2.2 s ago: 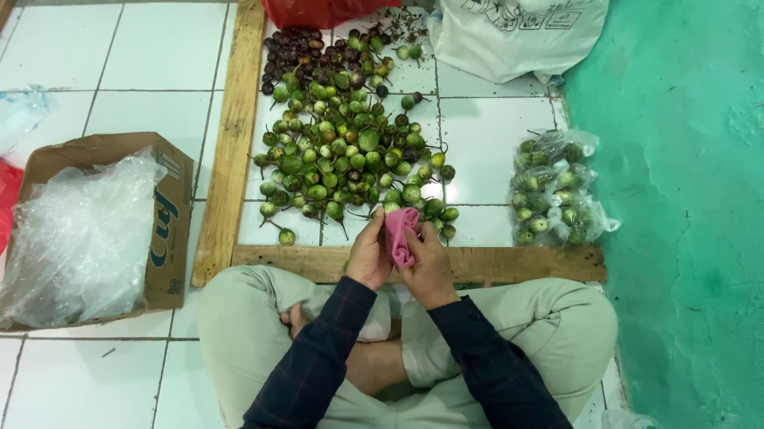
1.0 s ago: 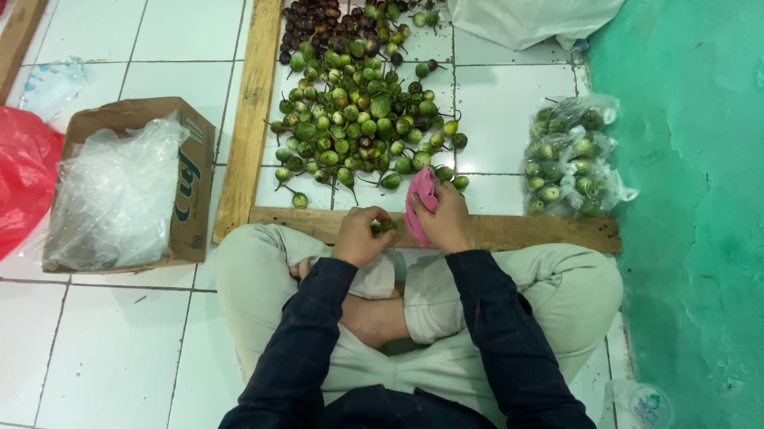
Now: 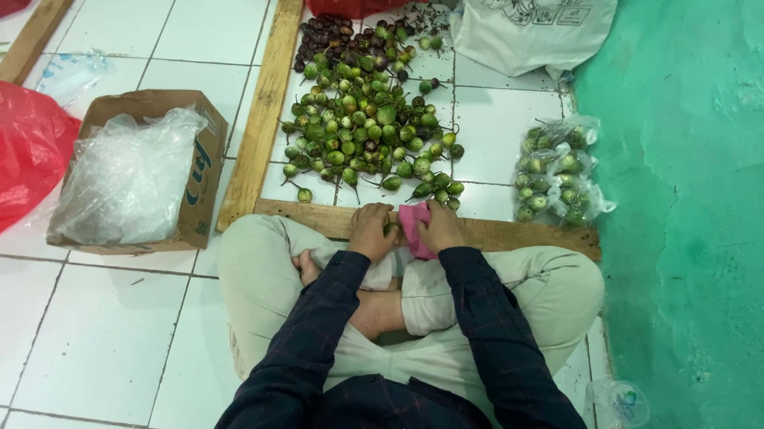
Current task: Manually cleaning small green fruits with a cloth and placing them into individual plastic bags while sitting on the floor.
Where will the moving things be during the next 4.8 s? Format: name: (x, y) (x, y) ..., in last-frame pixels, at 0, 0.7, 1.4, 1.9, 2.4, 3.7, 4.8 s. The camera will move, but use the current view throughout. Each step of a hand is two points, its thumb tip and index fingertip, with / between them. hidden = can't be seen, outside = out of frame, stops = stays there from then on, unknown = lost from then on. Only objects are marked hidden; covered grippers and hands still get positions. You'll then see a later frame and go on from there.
small clear plastic bag: hidden hidden hidden (213, 126) (218, 112) (375, 148) (398, 158)
small round green fruit: (389, 228) (405, 238) stops
left hand: (395, 226)/(392, 208) (383, 211)/(380, 198) (246, 146)/(249, 143) (221, 136)/(226, 140) (209, 124)/(225, 135) (372, 163)/(375, 158) (381, 176)/(384, 168)
right hand: (419, 221)/(427, 203) (406, 213)/(404, 205) (292, 167)/(291, 168) (216, 108)/(236, 107) (236, 100)/(236, 106) (395, 167)/(391, 161) (404, 179)/(414, 158)

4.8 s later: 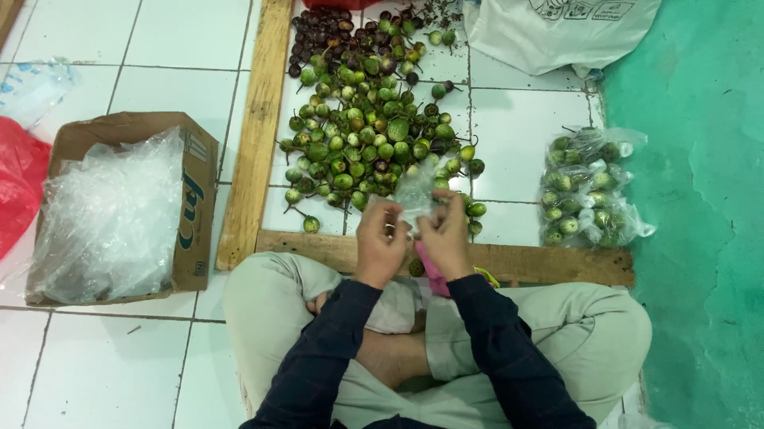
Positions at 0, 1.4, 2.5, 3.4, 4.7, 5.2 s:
small clear plastic bag: (415, 197) (406, 217) (397, 214) (408, 222) (398, 216) (410, 220)
small round green fruit: (415, 267) (410, 232) hidden hidden hidden hidden
small round green fruit: (393, 256) (393, 256) (391, 254) (408, 227) hidden hidden
small round green fruit: hidden hidden (378, 261) hidden (391, 248) (411, 228)
left hand: (397, 218)/(400, 210) (390, 209)/(393, 202) (376, 202)/(382, 200) (396, 212)/(399, 211) (377, 204)/(382, 204) (402, 213)/(405, 213)
right hand: (423, 220)/(433, 194) (402, 241)/(403, 223) (402, 266)/(389, 250) (418, 219)/(409, 211) (387, 253)/(386, 236) (416, 222)/(417, 214)

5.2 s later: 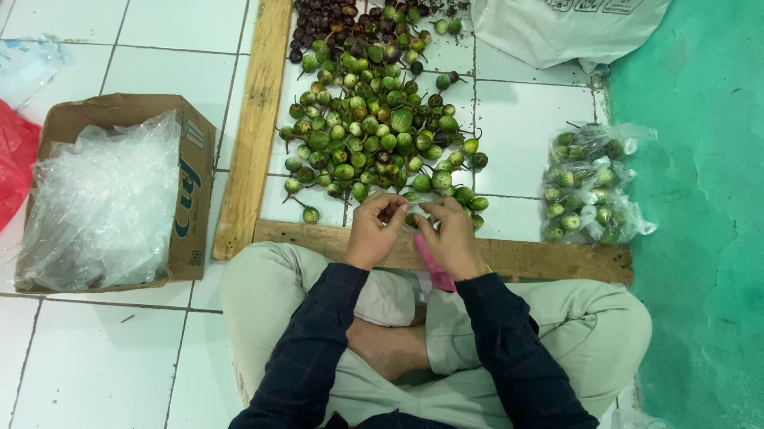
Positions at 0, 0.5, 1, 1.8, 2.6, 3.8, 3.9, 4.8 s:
small clear plastic bag: (412, 211) (409, 220) (412, 223) (409, 234) (406, 232) (438, 214) (423, 225) (456, 232)
left hand: (405, 204)/(407, 204) (406, 218)/(405, 213) (399, 214)/(398, 210) (386, 211)/(395, 211) (385, 207)/(391, 206) (420, 231)/(424, 238) (411, 232)/(415, 233) (427, 239)/(436, 232)
right hand: (418, 213)/(419, 205) (418, 220)/(412, 208) (420, 222)/(415, 207) (432, 214)/(420, 197) (429, 218)/(417, 205) (449, 215)/(439, 177) (428, 239)/(409, 199) (404, 258)/(408, 269)

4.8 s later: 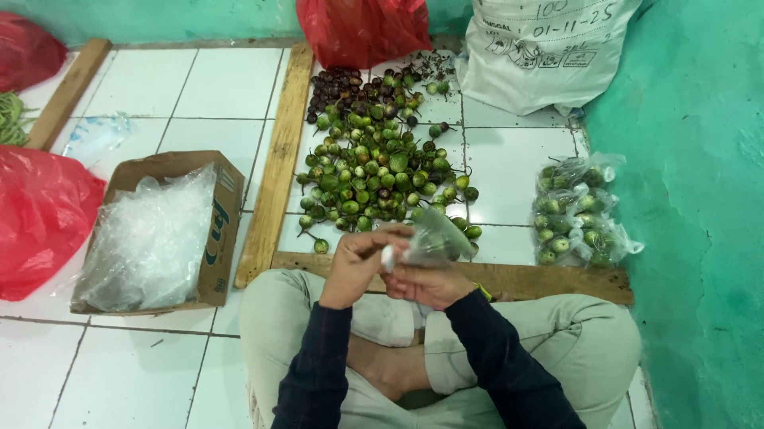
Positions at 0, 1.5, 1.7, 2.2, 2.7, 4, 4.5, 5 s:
pink cloth: (438, 287) (438, 287) (438, 287) (438, 287) (438, 287) (408, 275) (406, 269) (408, 257)
small clear plastic bag: (432, 240) (518, 224) (556, 217) (573, 236) (565, 211) stops
left hand: (404, 242)/(412, 236) (527, 225)/(504, 213) (556, 219)/(534, 210) (573, 228)/(553, 226) (476, 238)/(473, 228) (386, 250)/(390, 260) (361, 226)/(363, 230) (347, 208)/(350, 187)
right hand: (391, 267)/(395, 276) (550, 200)/(567, 198) (585, 205)/(597, 207) (598, 226)/(605, 232) (605, 207)/(633, 210) (395, 270)/(410, 286) (407, 254)/(413, 276) (412, 246)/(416, 269)

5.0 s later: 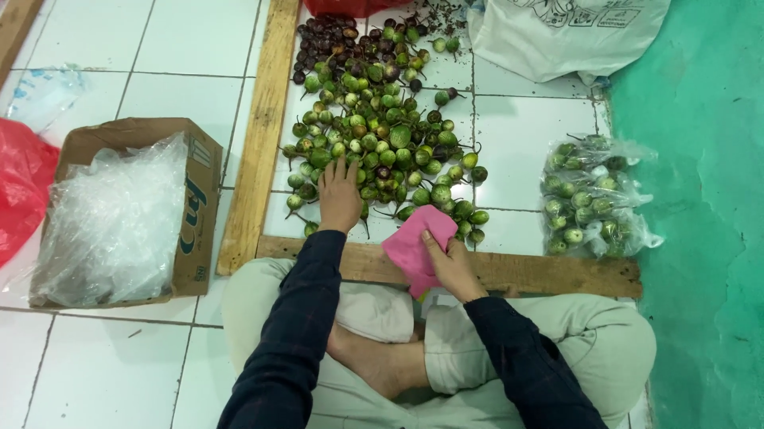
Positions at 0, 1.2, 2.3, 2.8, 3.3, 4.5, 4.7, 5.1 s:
pink cloth: (419, 244) (445, 227) (423, 237) (444, 238) (438, 234) (432, 241) (444, 240) (424, 238)
left hand: (352, 188)/(355, 165) (435, 247)/(437, 235) (404, 227)/(424, 246) (405, 224)/(425, 236) (423, 230)/(427, 233) (416, 226)/(432, 242) stops
right hand: (425, 234)/(426, 257) (438, 221)/(440, 243) (412, 241)/(419, 228) (453, 223)/(436, 239) (434, 224)/(435, 237) (422, 234)/(430, 222) (441, 221)/(436, 235) (414, 242)/(423, 225)

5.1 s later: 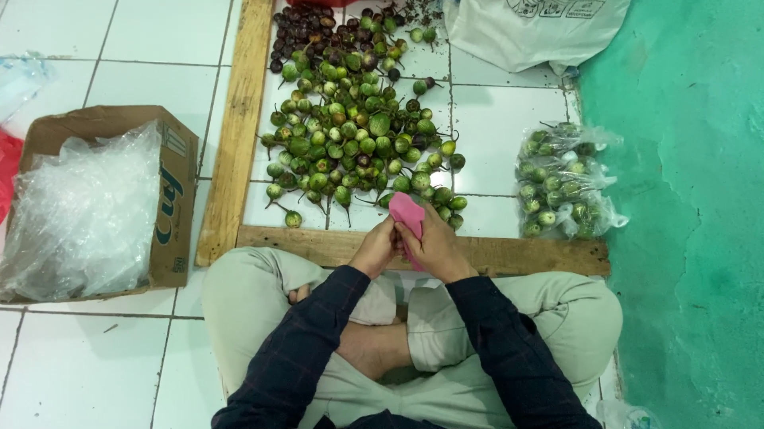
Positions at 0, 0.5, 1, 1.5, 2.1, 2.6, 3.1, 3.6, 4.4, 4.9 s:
pink cloth: (407, 219) (423, 220) (416, 220) (437, 217) (419, 219) (449, 211) (414, 219) (405, 220) (421, 217) (411, 231)
small brownish green fruit: hidden (410, 224) (402, 222) (394, 220) (405, 224) (402, 211) hidden hidden (402, 204) (388, 205)
left hand: (397, 210)/(412, 228) (410, 214)/(415, 232) (407, 215)/(415, 232) (385, 208)/(407, 211) (407, 212)/(413, 217) (396, 210)/(400, 207) (404, 212)/(400, 206) (385, 201)/(384, 196) (404, 213)/(402, 194) (406, 211)/(397, 192)
right hand: (398, 226)/(407, 210) (418, 207)/(420, 223) (411, 214)/(412, 217) (453, 200)/(432, 201) (410, 213)/(412, 217) (461, 199)/(455, 192) (410, 218)/(408, 216) (403, 232)/(400, 221) (413, 223)/(416, 216) (410, 237)/(405, 232)

